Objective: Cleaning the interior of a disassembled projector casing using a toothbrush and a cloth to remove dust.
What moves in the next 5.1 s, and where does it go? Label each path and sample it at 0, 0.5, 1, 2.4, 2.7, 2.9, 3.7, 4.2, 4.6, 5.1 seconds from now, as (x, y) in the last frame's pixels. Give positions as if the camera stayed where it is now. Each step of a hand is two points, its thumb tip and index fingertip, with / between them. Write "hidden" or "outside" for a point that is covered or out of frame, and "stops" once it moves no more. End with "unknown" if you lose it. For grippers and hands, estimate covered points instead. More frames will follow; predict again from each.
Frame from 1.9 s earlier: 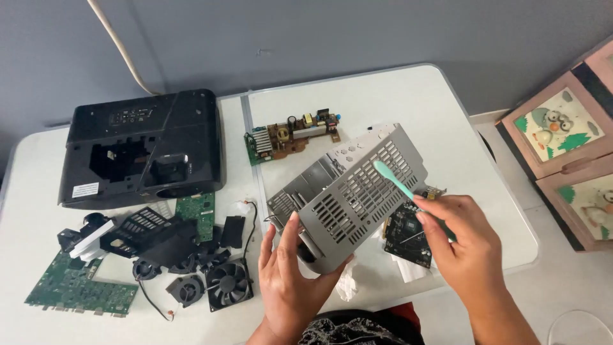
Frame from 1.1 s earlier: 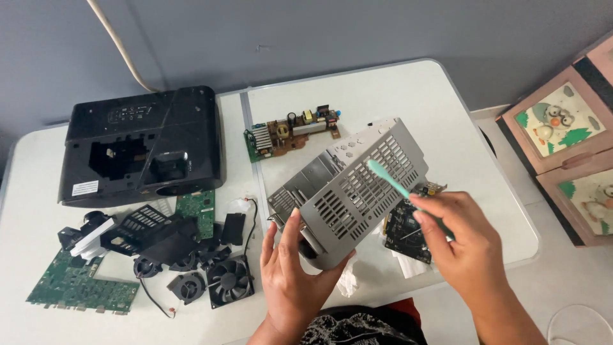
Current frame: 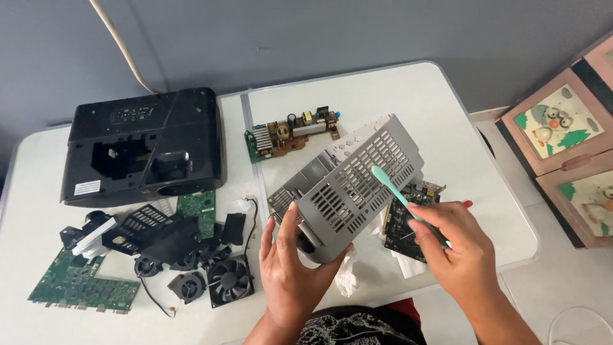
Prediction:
gray plastic projector casing: (346, 187) (345, 187) (344, 185) (350, 198) (338, 213) (330, 213) (313, 172) (286, 158) (281, 158) (291, 162)
mint green toothbrush: (404, 201) (416, 190) (389, 232) (443, 192) (435, 251) (424, 266) (409, 244) (398, 227) (369, 228) (346, 224)
left hand: (349, 243)/(290, 211) (350, 244)/(288, 210) (345, 240)/(284, 207) (341, 256)/(303, 225) (335, 281)/(342, 271) (318, 282)/(338, 278) (258, 238)/(267, 225) (245, 234)/(250, 219) (241, 247)/(238, 226) (251, 246)/(249, 232)
right hand: (416, 223)/(413, 209) (426, 217)/(424, 197) (405, 257)/(397, 238) (456, 182)/(429, 187) (443, 206)/(403, 227) (409, 230)/(401, 238) (413, 241)/(404, 212) (420, 239)/(407, 221) (395, 239)/(381, 229) (369, 233)/(359, 229)

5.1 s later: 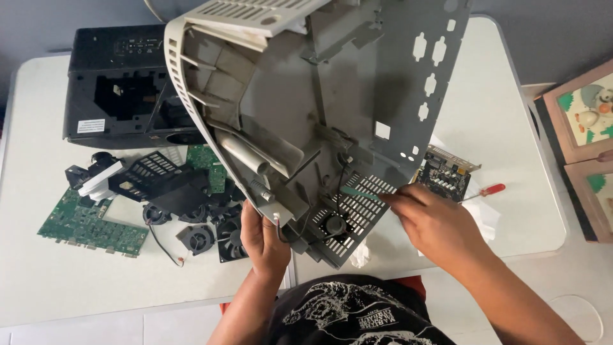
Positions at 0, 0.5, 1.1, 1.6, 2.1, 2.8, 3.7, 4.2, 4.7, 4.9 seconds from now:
gray plastic projector casing: (321, 120) (319, 115) (325, 123) (296, 115) (287, 107) (301, 94) (299, 105) (286, 122) (311, 130) (340, 145)
mint green toothbrush: (372, 196) (387, 194) (403, 181) (433, 174) (387, 168) (380, 166) (388, 186) (391, 212) (395, 239) (395, 239)
crumpled white cloth: (360, 255) (360, 255) (360, 255) (360, 255) (360, 255) (360, 255) (360, 255) (358, 256) (461, 211) (458, 185)
left hand: (267, 208)/(266, 193) (266, 200)/(268, 184) (269, 217)/(273, 198) (253, 204)/(251, 186) (254, 201)/(265, 197) (247, 191)/(253, 183) (243, 203)/(237, 187) (228, 199)/(237, 187) (246, 204)/(255, 189) (271, 209)/(277, 191)
right hand: (397, 209)/(386, 204) (411, 209)/(403, 202) (431, 198)/(417, 184) (466, 206)/(446, 177) (428, 201)/(399, 181) (415, 189)/(396, 176) (411, 204)/(397, 185) (368, 231)/(370, 221) (456, 203)/(458, 191) (441, 186)/(457, 163)

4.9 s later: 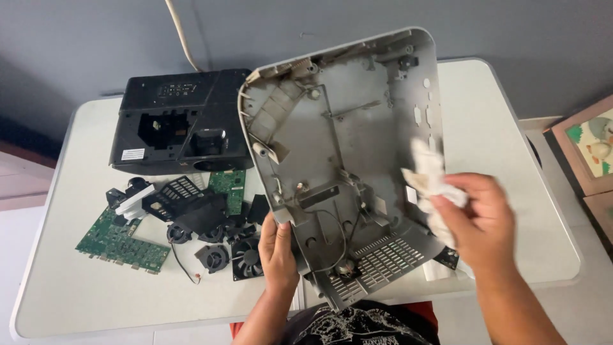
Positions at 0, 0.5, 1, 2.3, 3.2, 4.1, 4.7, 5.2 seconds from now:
gray plastic projector casing: (345, 168) (372, 187) (364, 206) (346, 220) (347, 221) (341, 216) stops
crumpled white cloth: (433, 189) (381, 169) (373, 175) (423, 190) (321, 197) (310, 213) (298, 214) (307, 234)
left hand: (284, 223)/(289, 208) (305, 236)/(309, 220) (307, 238)/(314, 228) (293, 243)/(297, 240) (294, 242)/(295, 240) (316, 252)/(278, 227) (318, 253)/(284, 229) (317, 254)/(284, 230)
right hand: (435, 202)/(448, 181) (401, 182)/(379, 168) (382, 192)/(371, 174) (431, 197)/(441, 173) (340, 198)/(323, 196) (326, 223)/(319, 222) (309, 221)/(303, 213) (302, 229)/(307, 228)

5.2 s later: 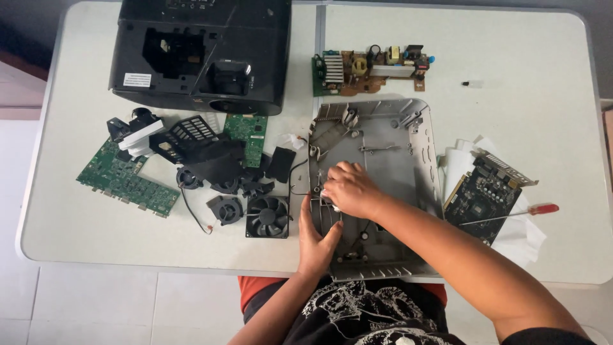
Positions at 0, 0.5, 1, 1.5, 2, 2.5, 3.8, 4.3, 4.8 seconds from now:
mint green toothbrush: (448, 186) (448, 186) (448, 186) (448, 186) (448, 186) hidden (409, 177) stops
crumpled white cloth: (330, 199) (329, 172) (326, 178) (315, 177) (457, 148) (438, 141) stops
right hand: (325, 192)/(330, 192) (329, 168)/(333, 169) (323, 173)/(319, 163) (321, 179)/(314, 174) (446, 156)/(449, 137) (438, 194)/(435, 191) (412, 199)/(406, 182) (408, 198)/(410, 175) (409, 203)/(412, 178)

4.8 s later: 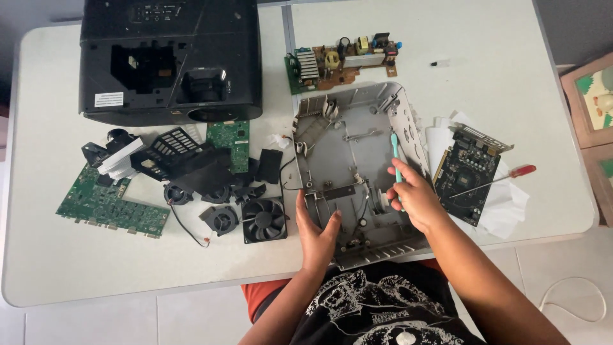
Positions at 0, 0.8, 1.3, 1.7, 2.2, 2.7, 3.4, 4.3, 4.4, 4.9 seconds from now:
mint green toothbrush: (397, 161) (414, 189) (408, 154) (415, 202) (406, 195) (408, 189) (395, 130) (392, 142) (400, 130) (389, 121)
right hand: (398, 185)/(397, 162) (428, 148)/(414, 152) (432, 153)/(437, 160) (430, 234)/(429, 234) (429, 236)/(412, 208) (421, 232)/(415, 206) (409, 165)/(402, 144) (406, 171)/(402, 150) (414, 160)/(410, 140) (402, 144)/(400, 126)

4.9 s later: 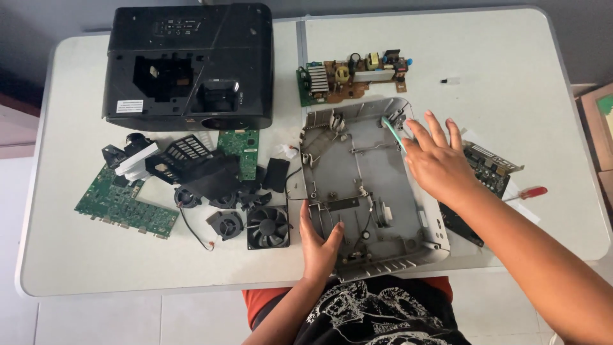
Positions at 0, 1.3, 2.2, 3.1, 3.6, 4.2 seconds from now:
mint green toothbrush: (397, 137) (377, 131) (431, 133) stops
crumpled white cloth: hidden hidden (421, 131) (349, 131) (354, 132) (320, 139)
right hand: (409, 160)/(408, 142) (409, 148)/(390, 134) (420, 151)/(416, 135) (358, 130)/(345, 120) (362, 134)/(352, 127) (333, 153)/(318, 142)

